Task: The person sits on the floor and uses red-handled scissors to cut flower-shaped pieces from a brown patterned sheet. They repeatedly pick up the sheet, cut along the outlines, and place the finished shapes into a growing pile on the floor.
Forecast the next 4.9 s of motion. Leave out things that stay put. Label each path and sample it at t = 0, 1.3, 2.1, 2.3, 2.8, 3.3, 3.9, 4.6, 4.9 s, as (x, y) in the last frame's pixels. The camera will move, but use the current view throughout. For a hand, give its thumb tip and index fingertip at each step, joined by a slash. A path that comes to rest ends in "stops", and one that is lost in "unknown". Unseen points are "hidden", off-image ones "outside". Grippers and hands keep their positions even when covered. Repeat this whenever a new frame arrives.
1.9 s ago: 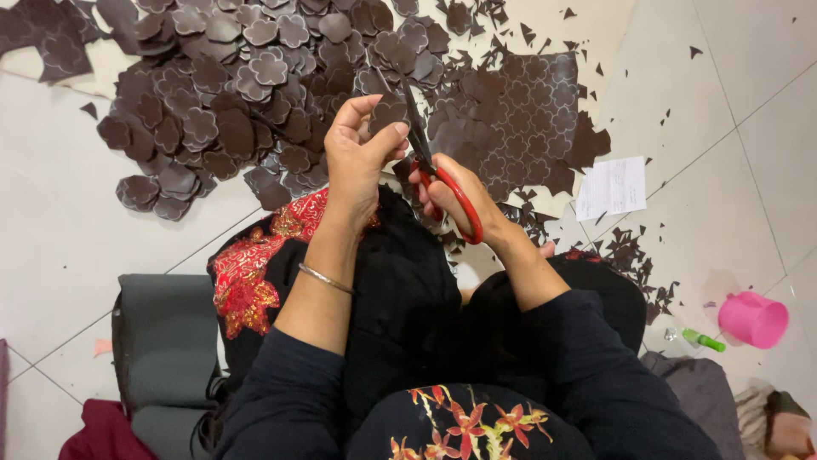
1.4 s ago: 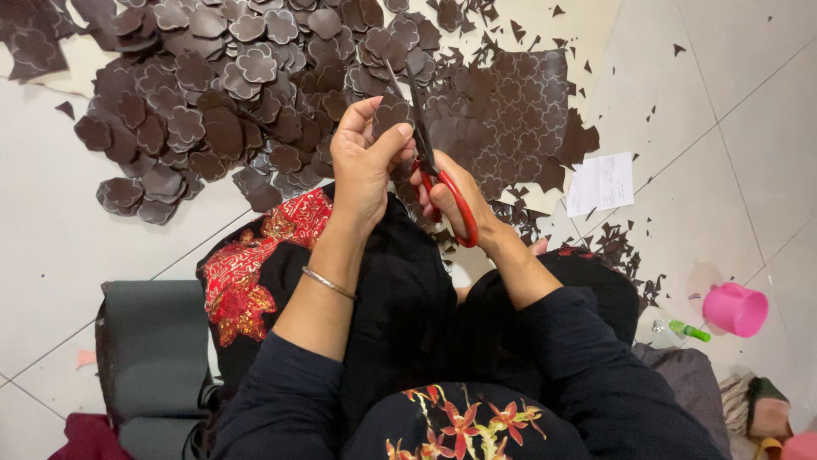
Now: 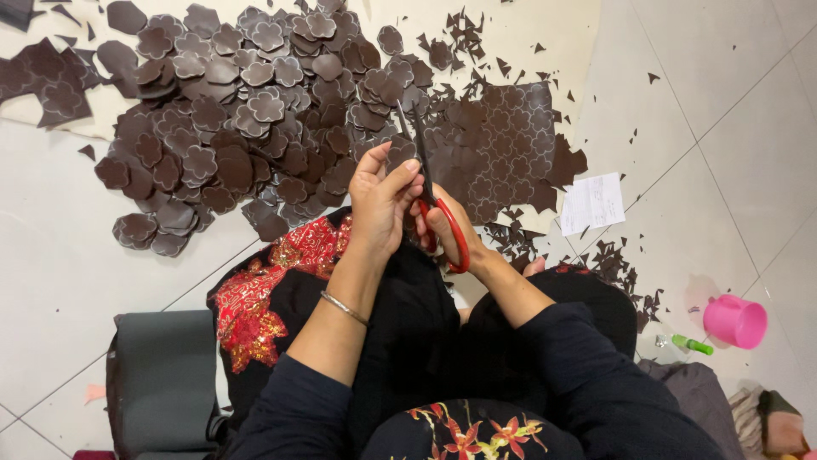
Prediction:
red-handled scissors: (428, 190) (419, 189) (421, 187) (420, 189) (416, 188) (433, 169) (463, 157) (471, 153) (440, 169)
brown flower-shaped piece: (400, 155) (383, 154) (385, 153) (381, 153) (376, 155) (380, 158) (421, 183) (417, 191) (385, 163)
left hand: (410, 164)/(396, 144) (394, 157)/(382, 137) (396, 157)/(386, 135) (394, 157)/(382, 135) (386, 159)/(374, 136) (368, 164)/(386, 142) (395, 167)/(404, 154) (432, 195)/(428, 178) (397, 164)/(395, 153)
right hand: (435, 212)/(413, 205) (432, 225)/(415, 207) (439, 214)/(413, 209) (436, 213)/(411, 210) (429, 218)/(410, 213) (430, 187)/(421, 192) (434, 189)/(436, 174) (440, 184)/(446, 170) (431, 185)/(428, 181)

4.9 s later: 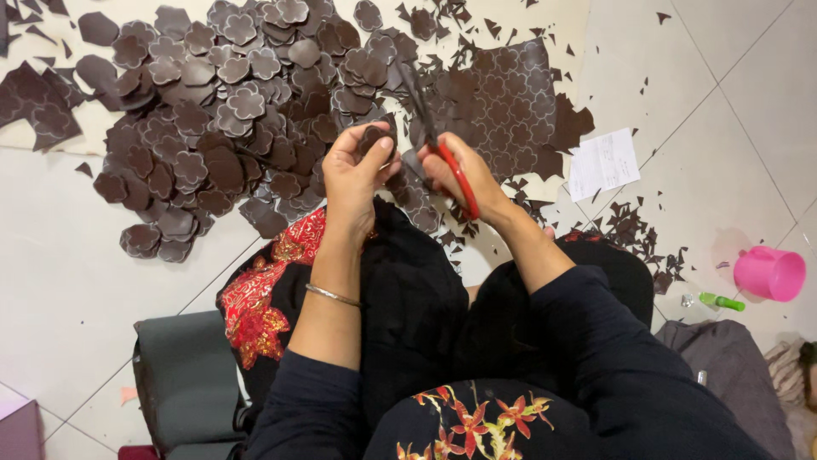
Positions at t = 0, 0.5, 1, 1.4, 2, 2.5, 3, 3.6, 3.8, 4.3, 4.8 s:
red-handled scissors: (433, 141) (412, 158) (414, 159) (431, 136) (466, 113) (467, 112) (457, 113) (412, 155) stops
brown flower-shaped piece: (375, 141) (372, 136) (373, 137) (384, 139) (423, 154) (417, 162) (400, 151) (371, 135) stops
left hand: (387, 140)/(385, 128) (383, 135)/(376, 126) (383, 135)/(376, 127) (381, 138)/(389, 126) (407, 147)/(410, 141) (417, 156)/(417, 146) (399, 142)/(404, 129) (376, 132)/(363, 111) stops
right hand: (424, 158)/(423, 154) (411, 183)/(408, 177) (415, 181)/(411, 181) (422, 156)/(425, 162) (434, 153)/(444, 139) (434, 152)/(442, 137) (433, 153)/(442, 142) (417, 179)/(414, 183) (419, 184)/(413, 184) stops

